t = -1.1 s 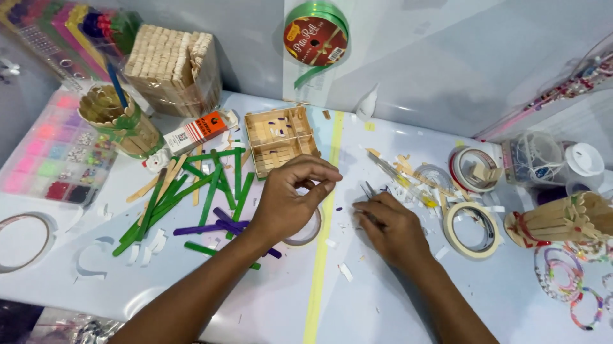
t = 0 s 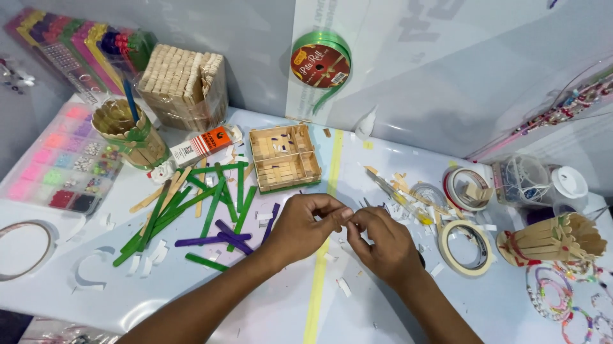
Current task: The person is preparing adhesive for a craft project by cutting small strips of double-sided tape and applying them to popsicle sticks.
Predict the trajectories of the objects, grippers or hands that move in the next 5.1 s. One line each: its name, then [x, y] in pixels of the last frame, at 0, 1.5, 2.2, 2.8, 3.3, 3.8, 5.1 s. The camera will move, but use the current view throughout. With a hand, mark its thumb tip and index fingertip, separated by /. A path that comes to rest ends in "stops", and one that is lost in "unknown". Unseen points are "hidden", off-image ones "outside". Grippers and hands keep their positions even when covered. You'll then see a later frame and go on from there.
yellow utility knife: [399, 198] [399, 198] [396, 191] [401, 184] [377, 239] [391, 231] [388, 230]
small piece with white double-sided tape: [347, 219] [354, 211] [305, 164] [319, 174] [351, 216] [356, 225] [351, 209]
left hand: [351, 211]/[351, 221] [350, 212]/[351, 213] [303, 162]/[307, 163] [317, 177]/[315, 162] [352, 212]/[350, 194] [359, 222]/[356, 210] [344, 210]/[350, 214]
right hand: [351, 223]/[354, 223] [362, 210]/[353, 214] [381, 185]/[383, 172] [399, 169]/[396, 163] [369, 205]/[358, 207] [370, 210]/[367, 216] [369, 216]/[357, 200]

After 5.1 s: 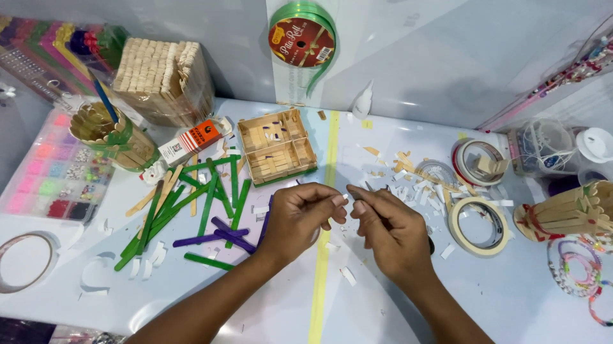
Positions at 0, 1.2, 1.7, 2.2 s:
right hand: [364, 204]/[350, 188] [357, 210]/[346, 192] [354, 212]/[347, 188] [353, 213]/[350, 186]

